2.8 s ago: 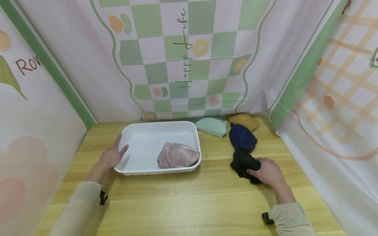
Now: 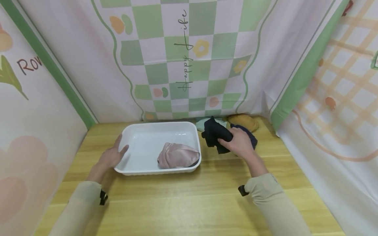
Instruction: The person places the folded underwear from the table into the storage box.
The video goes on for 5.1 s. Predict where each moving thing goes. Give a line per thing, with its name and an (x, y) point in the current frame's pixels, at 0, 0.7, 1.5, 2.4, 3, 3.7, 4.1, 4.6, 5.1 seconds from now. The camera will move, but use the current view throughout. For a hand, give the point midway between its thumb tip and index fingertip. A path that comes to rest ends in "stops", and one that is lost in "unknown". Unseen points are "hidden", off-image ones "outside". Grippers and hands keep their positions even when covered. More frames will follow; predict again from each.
black folded underwear: (216, 133) (201, 128) (189, 127) (179, 130) (178, 133) (179, 135) stops
right hand: (231, 136) (217, 132) (205, 130) (194, 130) (192, 131) (192, 133) (197, 126) (205, 121) (209, 119)

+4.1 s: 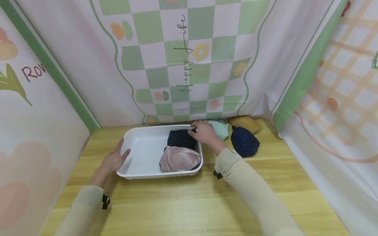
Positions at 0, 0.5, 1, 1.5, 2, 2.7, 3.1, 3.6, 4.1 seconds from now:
right hand: (198, 129) (206, 124) (210, 121) (214, 120) (217, 121) (221, 122) (222, 122) (223, 123) (224, 125)

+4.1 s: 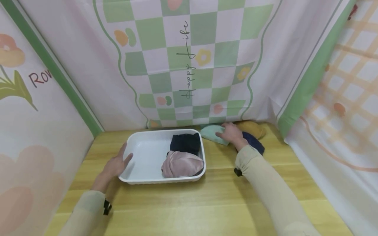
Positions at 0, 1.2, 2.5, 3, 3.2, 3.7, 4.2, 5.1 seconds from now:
mint green folded underwear: (214, 134) (212, 134) (212, 134) (212, 132) (212, 131) (211, 129) (208, 126) (196, 123)
right hand: (227, 129) (227, 137) (227, 137) (227, 135) (227, 134) (226, 132) (224, 130) (213, 128)

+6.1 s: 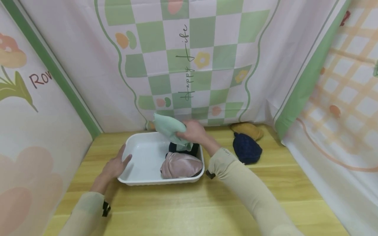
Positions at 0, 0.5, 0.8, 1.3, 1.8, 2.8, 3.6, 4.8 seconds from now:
mint green folded underwear: (172, 129) (176, 137) (178, 143) stops
right hand: (188, 132) (192, 138) (192, 143) (194, 133) (199, 130) (208, 129) (212, 129) (223, 130)

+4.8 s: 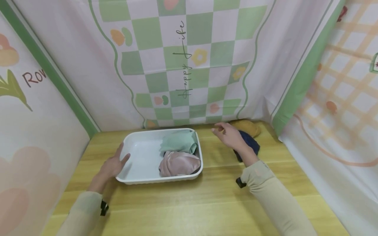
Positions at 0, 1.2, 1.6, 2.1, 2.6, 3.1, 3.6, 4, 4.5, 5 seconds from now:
right hand: (221, 127) (236, 128) (237, 128) (240, 129) (243, 130) (247, 131) (250, 133) (252, 135) (253, 137) (255, 138)

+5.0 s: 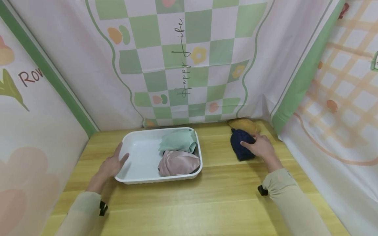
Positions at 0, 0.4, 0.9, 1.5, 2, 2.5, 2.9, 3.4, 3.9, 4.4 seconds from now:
navy blue folded underwear: (242, 144) (242, 144) (241, 143) (240, 143) (238, 139) (235, 137) (230, 133) (225, 130) (219, 130) (214, 130)
right hand: (254, 137) (254, 139) (252, 144) (251, 144) (249, 143) (246, 139) (241, 136) (236, 132) (230, 132) (226, 132)

